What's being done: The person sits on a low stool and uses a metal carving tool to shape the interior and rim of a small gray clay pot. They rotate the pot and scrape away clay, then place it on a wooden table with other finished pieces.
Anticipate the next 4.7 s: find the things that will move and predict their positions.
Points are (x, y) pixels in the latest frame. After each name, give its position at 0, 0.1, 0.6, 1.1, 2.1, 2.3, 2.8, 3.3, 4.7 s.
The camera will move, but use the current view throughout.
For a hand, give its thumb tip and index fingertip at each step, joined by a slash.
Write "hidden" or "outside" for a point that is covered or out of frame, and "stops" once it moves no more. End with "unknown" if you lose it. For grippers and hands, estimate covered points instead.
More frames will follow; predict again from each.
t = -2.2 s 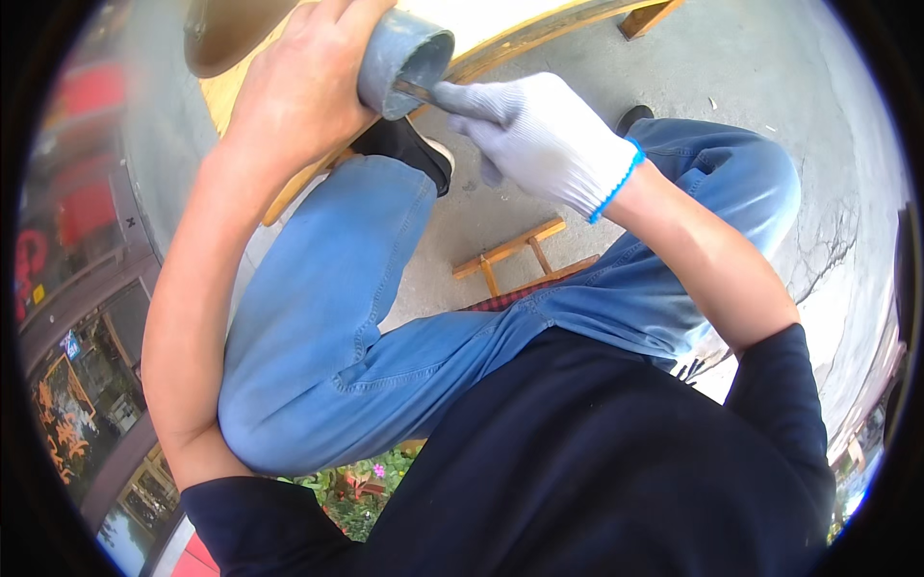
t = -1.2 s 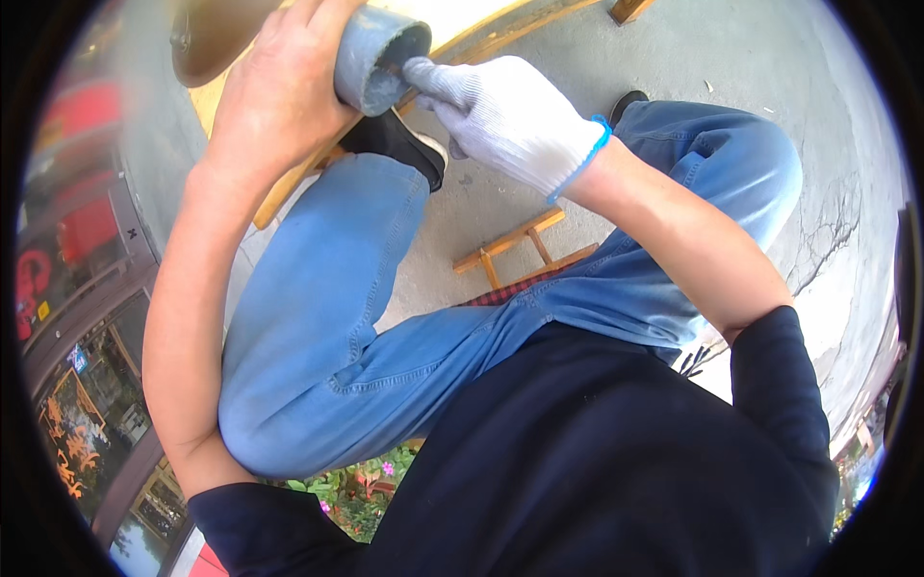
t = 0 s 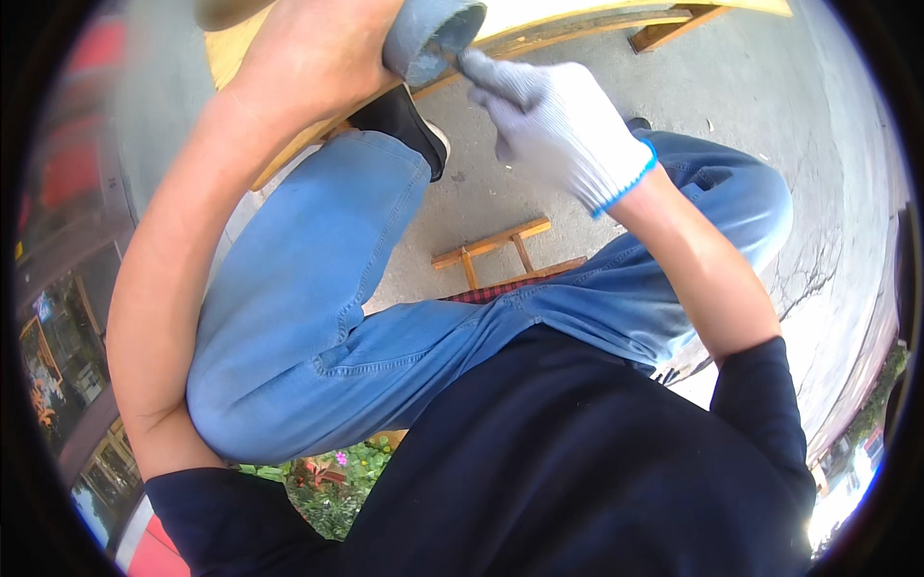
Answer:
gray pot shaped like a pipe elbow: (432, 35) (437, 36) (432, 34) (426, 34) (424, 31) (436, 29) (439, 29) (424, 9) outside
long thin metal scraping blade: (449, 56) (456, 73) (442, 69) (440, 55) (447, 50) (508, 98) (465, 74) (514, 60) outside
left hand: (402, 36)/outside (407, 43)/outside (401, 44)/outside (402, 53)/outside (390, 46)/outside (392, 39)/outside (413, 36)/outside (385, 22)/outside (495, 24)/outside
right hand: (484, 91)/(463, 67) (495, 110)/(476, 89) (482, 100)/(462, 83) (476, 97)/(463, 83) (476, 80)/(465, 54) (523, 112)/(512, 91) (487, 90)/(492, 114) (539, 69)/(542, 113) (646, 4)/outside

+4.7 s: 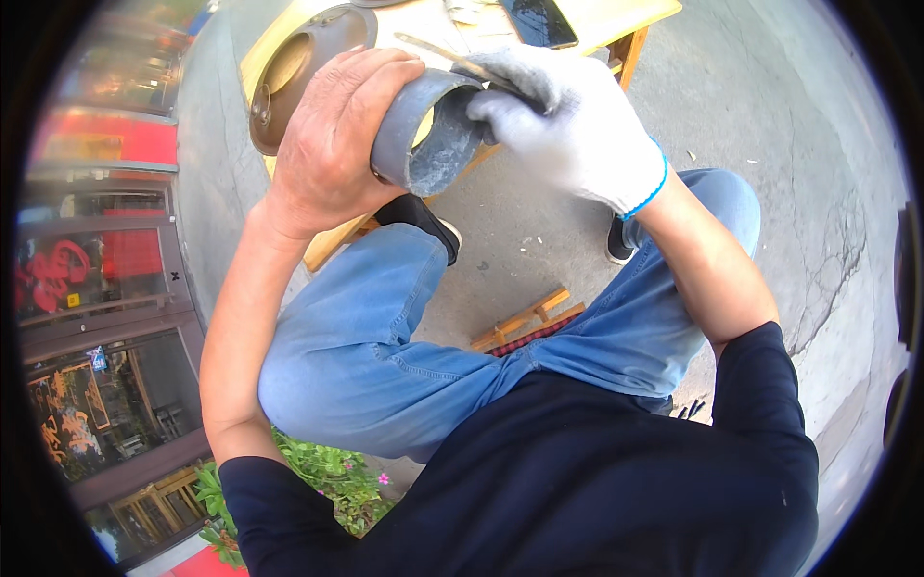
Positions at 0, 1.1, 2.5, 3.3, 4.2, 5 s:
gray pot shaped like a pipe elbow: (427, 130) (444, 184) (431, 164) (454, 107) (455, 42) (472, 7)
long thin metal scraping blade: (469, 68) (561, 90) (599, 165) (583, 223) (554, 201) (545, 170)
left hand: (421, 149)/(421, 67) (443, 208)/(454, 125) (426, 216)/(432, 91) (442, 158)/(427, 58) (447, 123)/(459, 70) (409, 65)/(416, 45)
right hand: (480, 104)/(466, 70) (490, 5)/(492, 37) (483, 66)/(479, 79) (538, 57)/(494, 73) (535, 38)/(501, 47) outside/(518, 12)

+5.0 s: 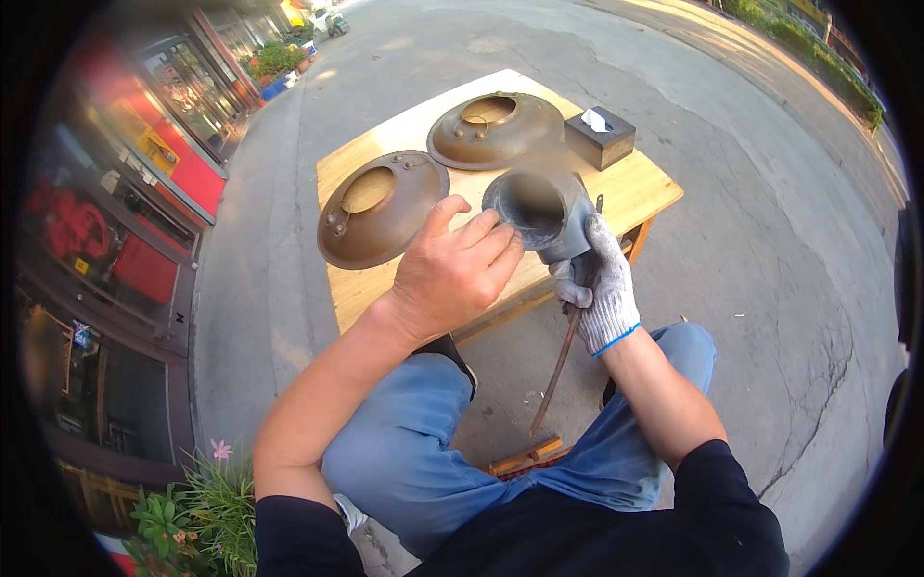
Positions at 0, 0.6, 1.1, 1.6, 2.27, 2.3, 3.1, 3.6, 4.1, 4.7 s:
gray pot shaped like a pipe elbow: (540, 211) (536, 210) (550, 202) (543, 208) (536, 213) (536, 213) (532, 222) (541, 242) (483, 298) (458, 285)
long thin metal scraping blade: (567, 335) (558, 326) (571, 326) (567, 332) (561, 333) (561, 333) (558, 337) (569, 357) (558, 362) (489, 308)
left hand: (504, 254)/(510, 241) (527, 250)/(533, 227) (514, 255)/(523, 232) (519, 266)/(529, 239) (521, 268)/(522, 247) (521, 269)/(521, 249) (514, 272)/(514, 258) (514, 315)/(508, 195) (469, 316)/(493, 261) (436, 294)/(468, 253)
right hand: (594, 217)/(567, 217) (584, 219)/(562, 220) (606, 216)/(575, 208) (600, 219)/(568, 212) (591, 220)/(559, 213) (591, 220)/(558, 214) (583, 227)/(553, 222) (579, 228)/(539, 235) (531, 274)/(508, 307) (504, 311)/(510, 327)

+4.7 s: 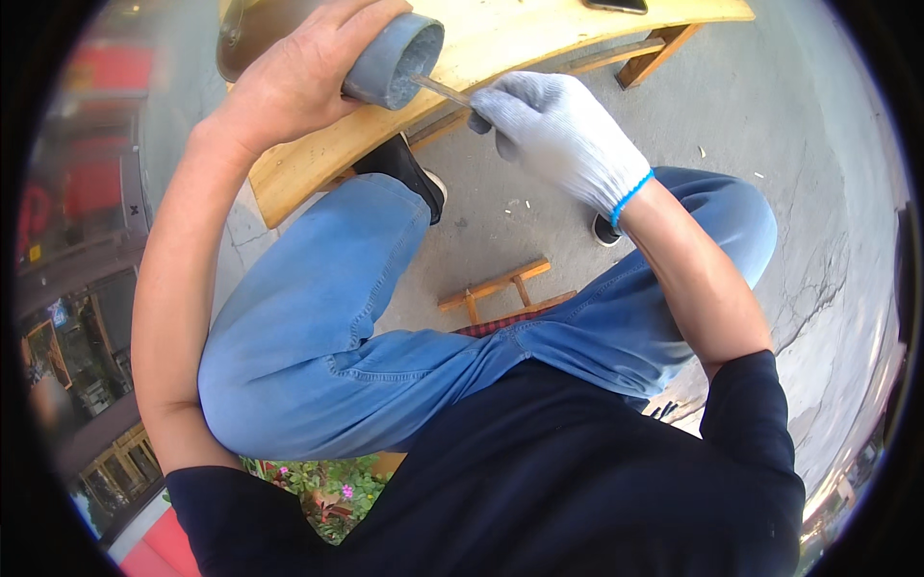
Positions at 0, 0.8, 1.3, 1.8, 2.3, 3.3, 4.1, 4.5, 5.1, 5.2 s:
gray pot shaped like a pipe elbow: (393, 61) (367, 66) (362, 69) (373, 74) (374, 74) (373, 72) (375, 79) (377, 73) (374, 53) (390, 47)
long thin metal scraping blade: (448, 94) (412, 88) (396, 87) (415, 100) (406, 91) (404, 92) (418, 90) (420, 85) (436, 94) (445, 96)
left hand: (358, 81)/(407, 7) (342, 94)/(372, 9) (342, 94)/(369, 8) (348, 101)/(379, 15) (351, 101)/(382, 15) (346, 100)/(379, 13) (352, 102)/(382, 18) (352, 98)/(381, 13) (338, 95)/(393, 4) (339, 78)/outside
right hand: (474, 98)/(486, 123) (445, 105)/(444, 111) (434, 112)/(431, 107) (433, 109)/(443, 110) (432, 112)/(427, 102) (425, 116)/(428, 106) (429, 98)/(435, 88) (441, 110)/(448, 106) (462, 116)/(466, 128) (468, 116)/(470, 125)

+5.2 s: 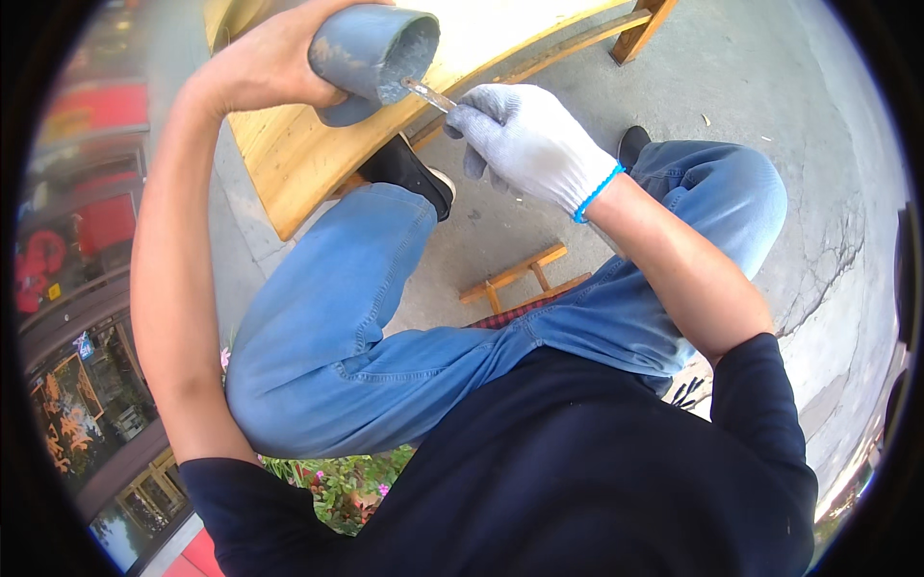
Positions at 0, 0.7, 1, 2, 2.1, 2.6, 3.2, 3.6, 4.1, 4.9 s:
gray pot shaped like a pipe elbow: (372, 58) (443, 38) (443, 38) (447, 43) (455, 45) (445, 43) (446, 31) (461, 25) (441, 41) (438, 58)
long thin metal scraping blade: (433, 97) (532, 174) (489, 73) (539, 172) (554, 159) (500, 88) (555, 183) (593, 165) (557, 235) (468, 93)
left hand: (329, 93)/(386, 6) (410, 69)/outside (419, 61)/outside (440, 68)/outside (447, 62)/(465, 4) (455, 61)/outside (461, 20)/outside (492, 39)/outside (475, 15)/outside (481, 13)/outside
right hand: (457, 113)/(462, 122) (486, 108)/(476, 120) (504, 92)/(503, 111) (489, 56)/(473, 110) (530, 49)/(494, 114) (512, 85)/(508, 124) (538, 130)/(518, 183) (571, 82)/(556, 154) (538, 179)/(520, 203) (481, 103)/(465, 77)

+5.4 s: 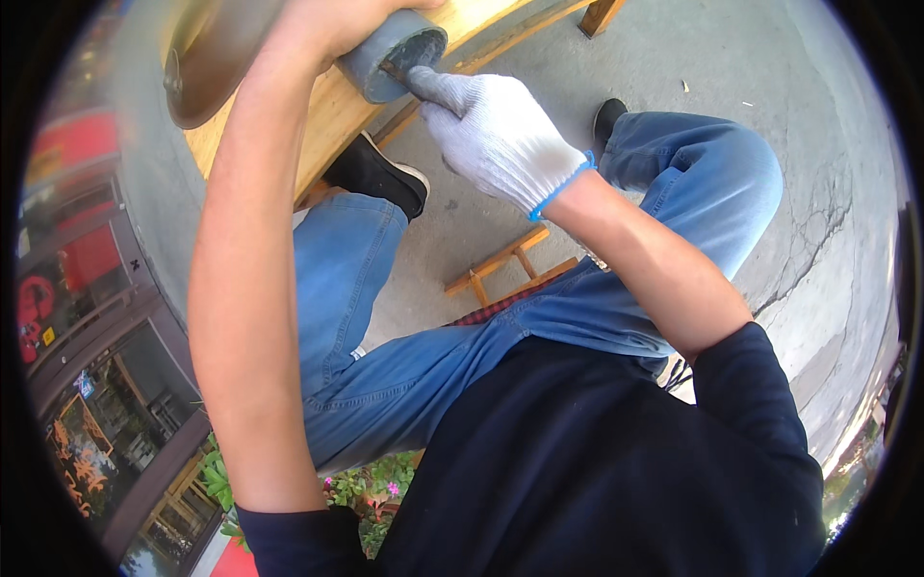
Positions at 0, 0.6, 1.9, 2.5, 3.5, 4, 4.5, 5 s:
long thin metal scraping blade: (401, 76) (392, 81) (373, 67) (384, 64) (395, 71) (591, 226) (622, 246) (601, 237)
right hand: (429, 102)/(414, 78) (433, 111)/(411, 89) (398, 84)/(385, 65) (423, 94)/(412, 81) (442, 93)/(423, 77) (469, 100)/(441, 68) (457, 97)/(432, 65) (449, 91)/(426, 64)

